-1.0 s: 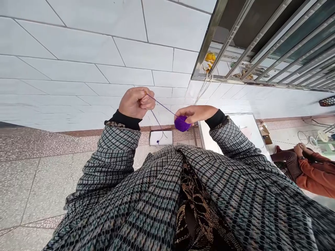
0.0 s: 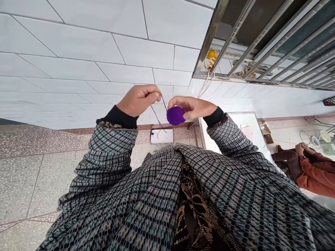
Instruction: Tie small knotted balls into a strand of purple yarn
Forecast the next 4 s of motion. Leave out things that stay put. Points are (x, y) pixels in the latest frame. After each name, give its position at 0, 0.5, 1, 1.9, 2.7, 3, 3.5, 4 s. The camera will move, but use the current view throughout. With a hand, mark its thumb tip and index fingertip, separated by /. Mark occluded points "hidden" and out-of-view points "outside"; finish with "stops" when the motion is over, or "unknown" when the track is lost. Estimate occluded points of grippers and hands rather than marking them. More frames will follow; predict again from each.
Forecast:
purple yarn ball: (176, 116) (183, 81) (180, 91) (189, 113) (197, 57) (180, 99) (179, 103) (187, 100)
right hand: (180, 115)/(174, 101) (181, 86)/(184, 76) (180, 94)/(179, 82) (192, 117)/(182, 108) (195, 65)/(192, 56) (180, 99)/(176, 89) (180, 106)/(174, 97) (185, 102)/(187, 98)

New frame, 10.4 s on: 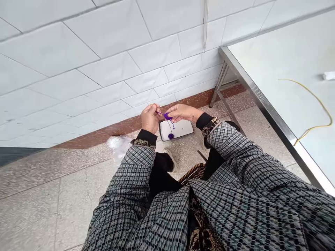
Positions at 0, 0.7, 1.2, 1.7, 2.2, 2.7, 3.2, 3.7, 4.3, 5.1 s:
small knotted purple yarn ball: (167, 116) (168, 104) (174, 113) (171, 117) (173, 106) (173, 107) (173, 99) (174, 108) (175, 119) (175, 102)
left hand: (157, 102)/(158, 108) (166, 106)/(171, 111) (170, 114)/(171, 118) (169, 111)/(168, 114) (173, 115)/(174, 119) (174, 118)/(175, 122) (173, 117)/(173, 120) (175, 117)/(175, 121) (170, 112)/(171, 115) (176, 117)/(176, 121)
right hand: (165, 116)/(165, 115) (165, 105)/(169, 103) (173, 114)/(172, 113) (169, 118)/(169, 116) (172, 109)/(174, 106) (171, 110)/(172, 107) (170, 104)/(173, 102) (172, 110)/(172, 106) (172, 117)/(174, 111) (174, 102)/(176, 101)

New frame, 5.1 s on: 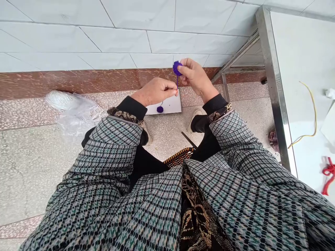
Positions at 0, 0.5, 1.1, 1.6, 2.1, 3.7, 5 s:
small knotted purple yarn ball: (177, 68) (180, 60) (177, 65) (176, 64) (176, 62) (170, 74) (169, 73)
left hand: (174, 90)/(173, 95) (173, 89)/(171, 94) (172, 91)/(170, 96) (171, 88)/(170, 94) (169, 91)/(170, 96) (170, 91)/(170, 96) (159, 81)/(160, 87)
right hand: (176, 68)/(180, 67) (175, 63)/(179, 55) (174, 67)/(178, 63) (171, 67)/(176, 62) (170, 62)/(177, 61) (169, 77)/(169, 69) (162, 76)/(169, 68)

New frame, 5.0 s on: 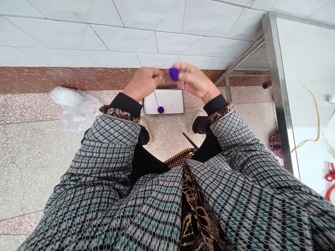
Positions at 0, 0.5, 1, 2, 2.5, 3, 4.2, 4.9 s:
small knotted purple yarn ball: (174, 74) (171, 84) (171, 92) (173, 71) (167, 85) (174, 68) (174, 77) (172, 69)
left hand: (164, 81)/(165, 87) (166, 84)/(165, 89) (166, 78)/(166, 84) (166, 82)/(167, 87) (159, 73)/(161, 76) (174, 90)/(175, 95) (168, 75)/(168, 81) (164, 78)/(165, 84)
right hand: (168, 77)/(175, 69) (167, 88)/(172, 81) (173, 94)/(172, 85) (168, 74)/(171, 70) (165, 89)/(166, 83) (171, 70)/(176, 65) (173, 79)/(176, 71) (166, 73)/(173, 65)

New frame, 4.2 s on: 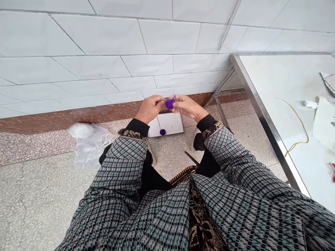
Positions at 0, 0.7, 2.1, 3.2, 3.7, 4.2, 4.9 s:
small knotted purple yarn ball: (170, 104) (168, 98) (172, 95) (172, 120) (174, 96) (195, 82) (170, 94)
right hand: (169, 105)/(171, 99) (163, 102)/(168, 95) (168, 99)/(171, 93) (172, 125)/(170, 117) (168, 94)/(173, 94) (190, 80)/(192, 82) (161, 93)/(167, 89)

